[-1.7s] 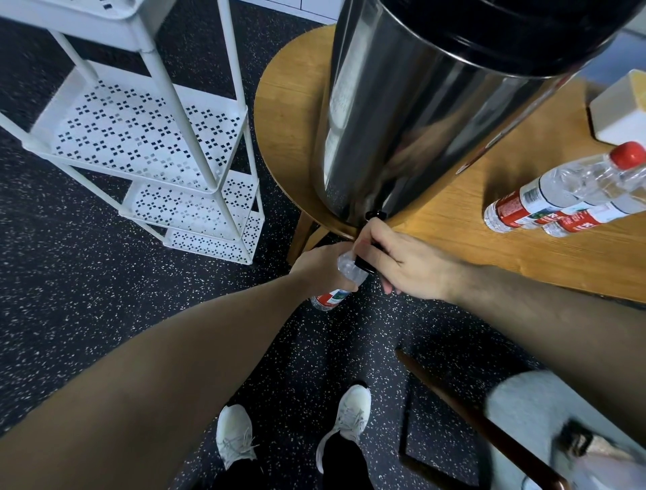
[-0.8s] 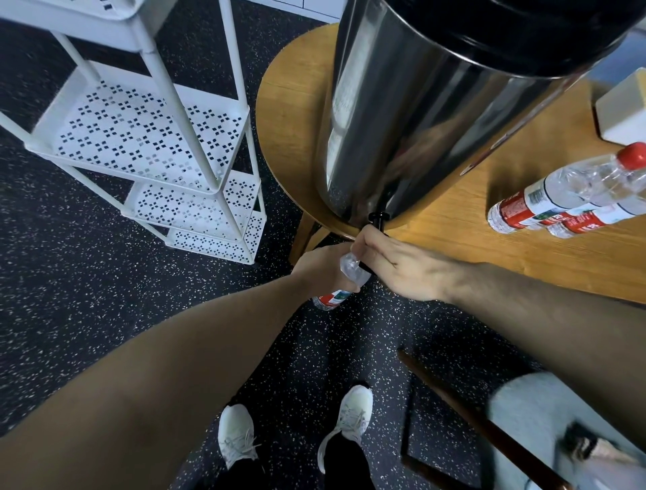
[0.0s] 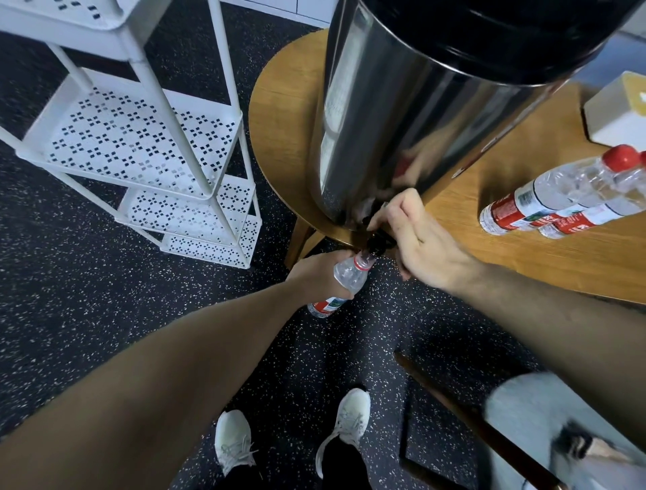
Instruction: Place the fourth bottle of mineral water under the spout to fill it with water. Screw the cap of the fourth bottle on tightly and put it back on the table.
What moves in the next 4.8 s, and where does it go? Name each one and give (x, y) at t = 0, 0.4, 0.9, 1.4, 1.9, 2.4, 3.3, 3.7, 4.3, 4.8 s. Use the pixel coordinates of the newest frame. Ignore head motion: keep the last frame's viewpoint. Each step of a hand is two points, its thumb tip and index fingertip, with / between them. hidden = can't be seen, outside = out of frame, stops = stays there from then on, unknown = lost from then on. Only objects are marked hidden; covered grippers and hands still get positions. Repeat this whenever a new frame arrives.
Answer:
clear water bottle with red label: (338, 287) (335, 303) (352, 316) (406, 321) (511, 317) outside outside outside outside outside
red bottle cap: hidden (402, 250) (404, 300) (501, 292) outside outside hidden hidden outside outside
left hand: (354, 295)/(352, 256) (346, 318)/(350, 275) (367, 334)/(377, 282) (421, 348)/(453, 272) (555, 348)/(551, 257) outside outside outside outside outside/(645, 138)
right hand: (387, 203)/(387, 219) (389, 253)/(402, 242) (390, 320)/(393, 283) (475, 323)/(477, 267) outside unknown

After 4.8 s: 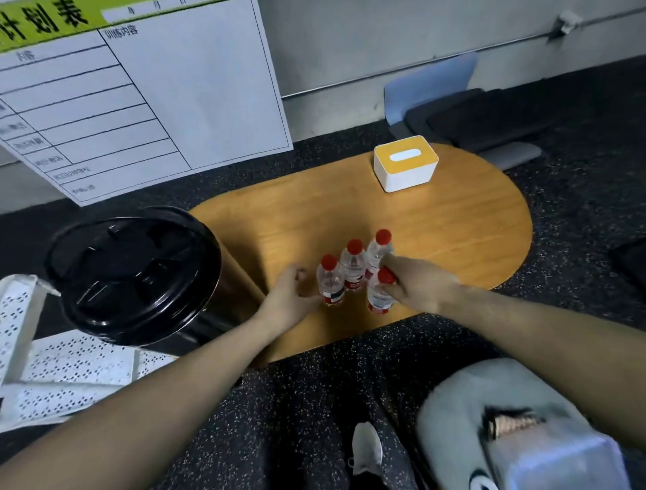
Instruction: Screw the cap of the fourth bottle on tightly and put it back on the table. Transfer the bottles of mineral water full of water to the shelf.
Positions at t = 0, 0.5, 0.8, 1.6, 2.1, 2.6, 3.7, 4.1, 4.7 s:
clear water bottle with red label: (381, 293) (390, 286) (390, 284) (335, 318) (281, 351) outside outside outside outside
clear water bottle with red label: (331, 282) (334, 279) (332, 279) (314, 308) (226, 360) outside outside outside outside
red bottle cap: (387, 275) (396, 270) (393, 269) (339, 295) (287, 320) (34, 463) outside outside outside
left hand: (324, 297)/(307, 268) (343, 279)/(330, 246) (343, 278)/(322, 246) (312, 307)/(307, 289) (212, 359)/(211, 334) (9, 468)/(10, 441) outside outside outside
right hand: (378, 285)/(385, 275) (390, 277)/(387, 259) (390, 286)/(400, 249) unknown

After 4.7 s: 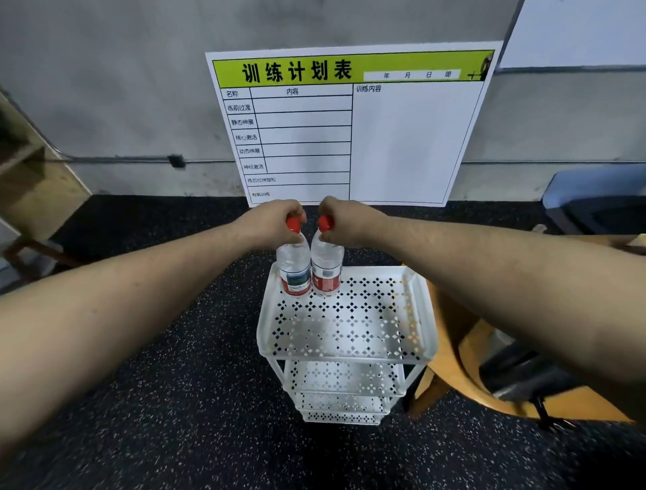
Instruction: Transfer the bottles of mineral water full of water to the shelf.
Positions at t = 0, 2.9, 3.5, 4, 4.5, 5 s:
clear water bottle with red label: hidden outside outside (441, 326) (279, 294) (291, 294)
clear water bottle with red label: hidden hidden outside (442, 277) (348, 272) (335, 285)
left hand: (304, 241)/(304, 220) outside outside (453, 331)/(421, 276) (290, 298)/(268, 264) (302, 301)/(292, 266)

